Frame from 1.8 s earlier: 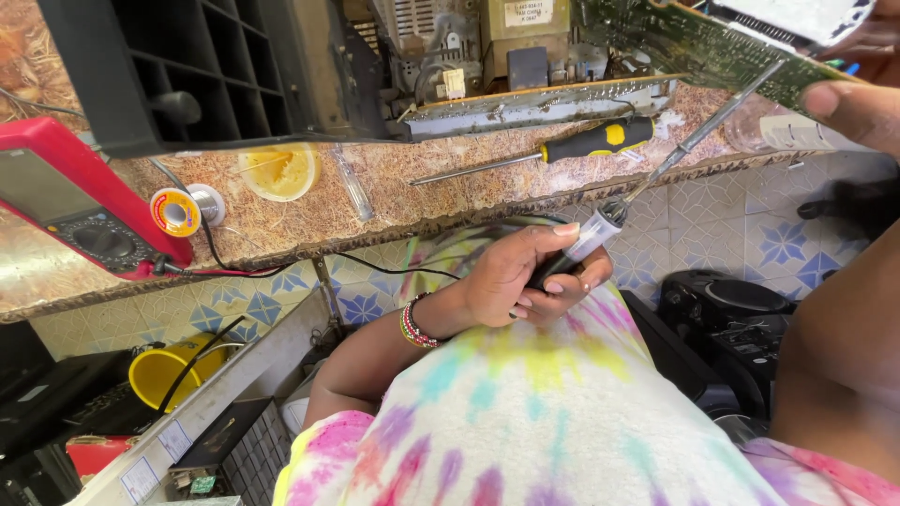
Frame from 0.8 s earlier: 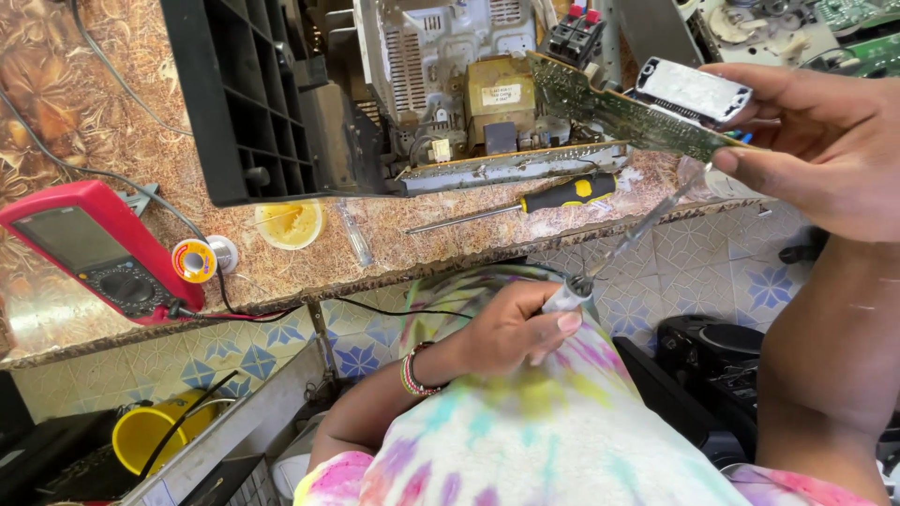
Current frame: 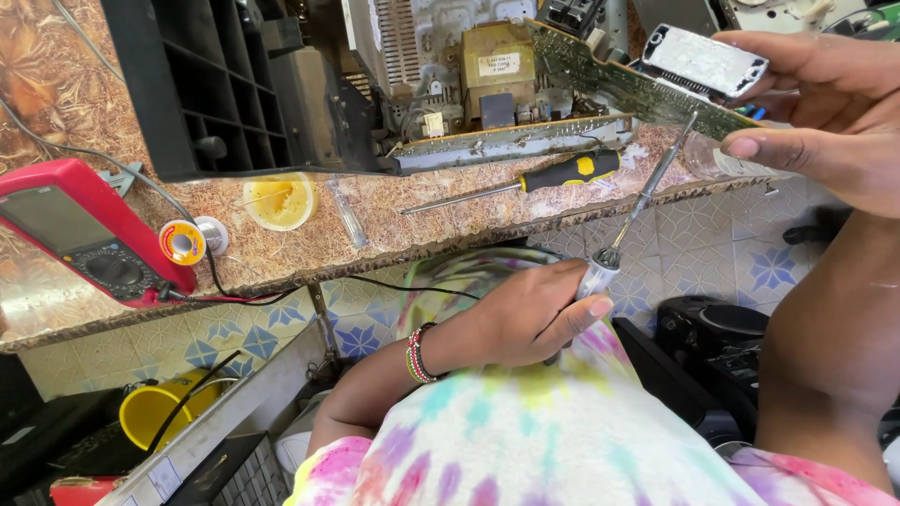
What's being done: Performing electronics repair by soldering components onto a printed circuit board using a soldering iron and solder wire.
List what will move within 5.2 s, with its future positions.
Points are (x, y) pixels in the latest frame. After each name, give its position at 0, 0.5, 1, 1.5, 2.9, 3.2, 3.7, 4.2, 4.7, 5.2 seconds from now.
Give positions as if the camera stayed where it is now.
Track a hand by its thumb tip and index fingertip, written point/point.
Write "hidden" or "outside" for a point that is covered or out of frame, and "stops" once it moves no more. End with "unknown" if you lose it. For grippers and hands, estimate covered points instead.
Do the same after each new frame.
soldering iron: (619, 242) (620, 241) (626, 240) (642, 240) (644, 240) (644, 238) (647, 237) (646, 233) (649, 231) (651, 238)
left hand: (602, 307)/(578, 310) (605, 304)/(581, 311) (612, 305)/(593, 315) (630, 304)/(621, 327) (628, 299)/(624, 319) (629, 296)/(624, 318) (634, 296)/(627, 318) (633, 293)/(623, 310) (637, 290)/(626, 310) (642, 300)/(630, 318)

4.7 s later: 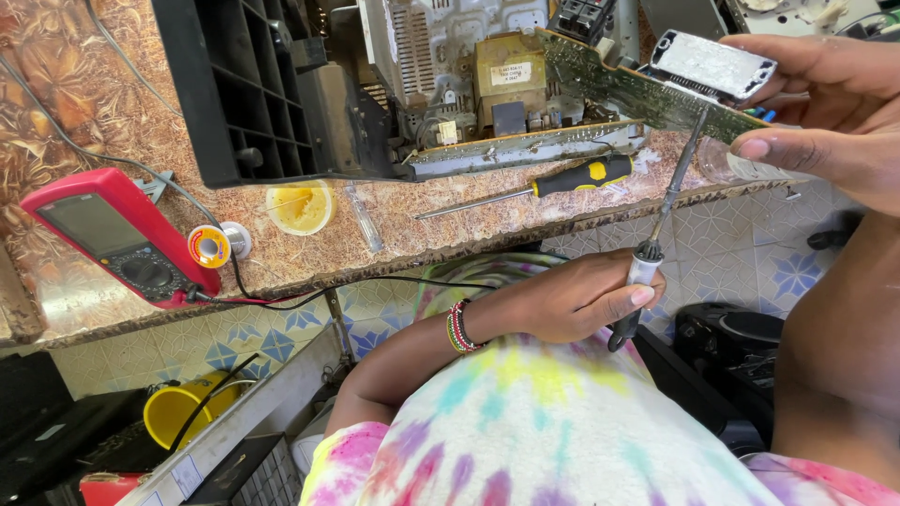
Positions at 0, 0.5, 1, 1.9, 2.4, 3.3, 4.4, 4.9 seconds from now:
soldering iron: (655, 235) (658, 241) (661, 243) (671, 243) (668, 241) (567, 253) (563, 247) (567, 242)
green circuit board: (650, 91) (646, 93) (647, 93) (647, 95) (648, 94) (638, 97) (641, 107) (655, 106)
left hand: (643, 292)/(634, 312) (648, 301)/(638, 320) (650, 304)/(649, 323) (663, 303)/(667, 326) (666, 300)/(662, 325) (581, 305)/(578, 316) (576, 300)/(574, 312) (584, 296)/(577, 309)
right hand: (739, 148)/(727, 37) (736, 149)/(726, 40) (737, 149)/(726, 37) (735, 148)/(724, 40) (736, 148)/(726, 38) (720, 155)/(726, 52) (696, 183)/(737, 67) (701, 168)/(793, 84)

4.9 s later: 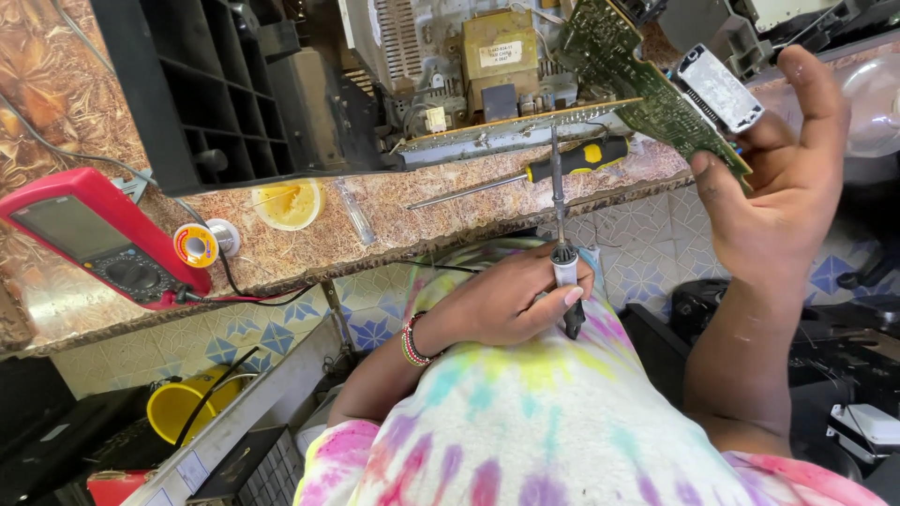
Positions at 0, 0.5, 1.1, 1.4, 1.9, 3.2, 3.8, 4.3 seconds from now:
soldering iron: (561, 233) (571, 229) (570, 230) (572, 231) (568, 232) (571, 229) (571, 227) (582, 225)
green circuit board: (650, 87) (655, 93) (656, 94) (662, 77) (642, 66) (645, 87) (643, 86) (621, 102)
left hand: (579, 289)/(573, 301) (590, 282)/(582, 297) (592, 283)/(578, 298) (593, 284)/(580, 299) (589, 284)/(579, 297) (591, 280)/(580, 296) (592, 277)/(579, 295) (605, 275)/(593, 290)
right hand: (698, 151)/(795, 60) (705, 145)/(839, 81) (705, 157)/(788, 123) (705, 149)/(784, 121) (667, 120)/(741, 104) (658, 135)/(715, 107) (651, 133)/(707, 107) (638, 146)/(696, 106)

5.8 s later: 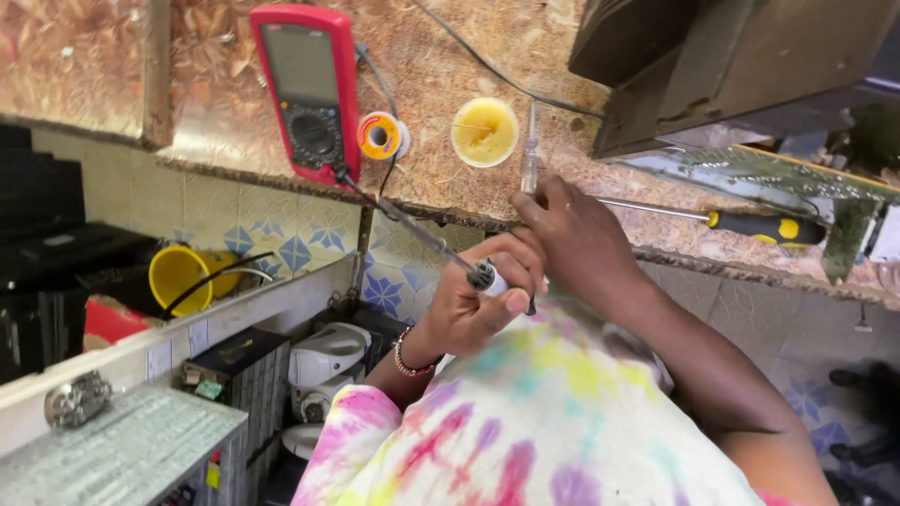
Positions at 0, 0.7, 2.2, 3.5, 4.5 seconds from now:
soldering iron: (457, 261) (779, 280) outside (877, 266) (840, 270)
clear-handled tester screwdriver: (530, 152) (855, 356) (884, 325) (877, 329) (872, 329)
left hand: (530, 300)/(534, 303) (794, 302)/(792, 301) outside/(856, 241) (834, 240)/(894, 218) (792, 264)/(821, 229)
right hand: (524, 230)/(518, 202) outside outside outside outside

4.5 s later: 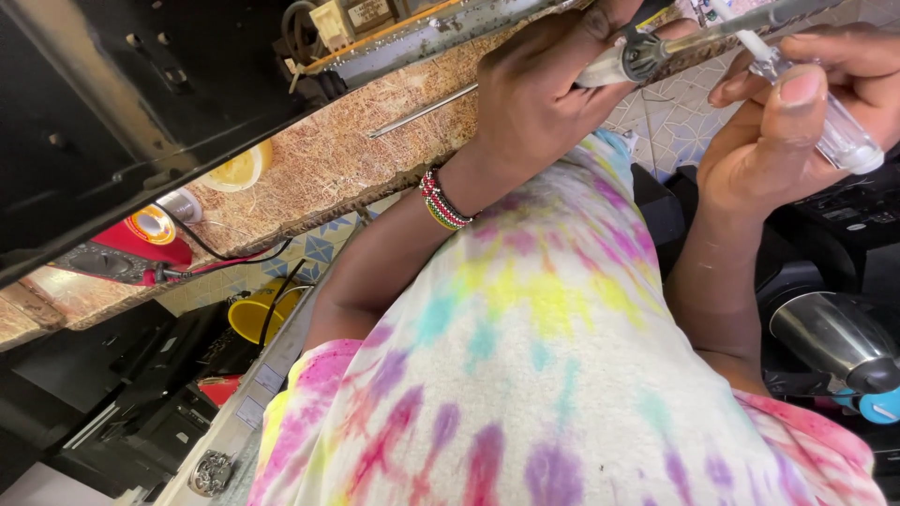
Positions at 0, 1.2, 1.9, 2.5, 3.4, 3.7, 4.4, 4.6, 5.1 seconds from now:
soldering iron: (689, 42) (686, 48) (684, 51) (653, 46) (656, 43) (663, 87) (455, 355) (425, 352) (426, 296)
clear-handled tester screwdriver: (787, 84) (776, 86) (793, 84) (815, 98) (827, 112) (842, 150) (338, 190) (279, 181) (298, 169)
left hand: (638, 63)/(623, 6) (631, 61)/outside (622, 61)/(632, 2) (635, 64)/(622, 14) (644, 70)/(626, 23) (648, 78)/(644, 20) (428, 381)/(441, 347) (405, 385)/(421, 351) (424, 326)/(453, 302)
right hand: (801, 78)/(798, 53) (799, 95)/(797, 66) (814, 84)/(800, 55) (839, 99)/(831, 71) (821, 148)/(841, 109) (813, 181)/(857, 159) (347, 213)/(345, 172) (299, 198)/(304, 173) (698, 95)/(792, 51)

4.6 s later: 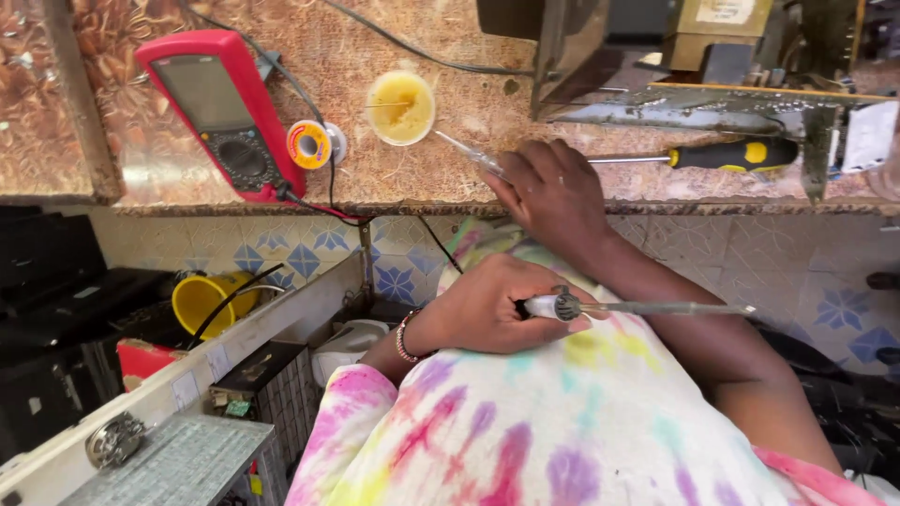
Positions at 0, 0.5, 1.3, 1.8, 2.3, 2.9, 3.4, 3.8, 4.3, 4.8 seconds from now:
soldering iron: (612, 306) (615, 268) (652, 283) (630, 299) (632, 289) (590, 283) (523, 289) (545, 235) (644, 223) (604, 251)
green circuit board: (825, 91) (825, 91) outside outside outside (869, 33) (836, 33) (813, 26) (784, 30) (802, 27)
clear-handled tester screwdriver: (475, 155) (504, 149) stops
left hand: (588, 326)/(596, 309) (611, 288)/(629, 282) (637, 305)/(652, 303) (614, 324)/(632, 316) (612, 311)/(631, 304) (602, 304)/(617, 292) (610, 277)/(617, 268) (638, 200)/(638, 178) (690, 190)/(704, 138) (691, 186)/(699, 166)
right hand: (483, 173)/(501, 157) (824, 213)/(892, 207) outside outside outside (834, 184)/(834, 189) (771, 190)/(746, 192) (723, 190)/(717, 187) (700, 198)/(700, 196) (774, 180)/(899, 75)

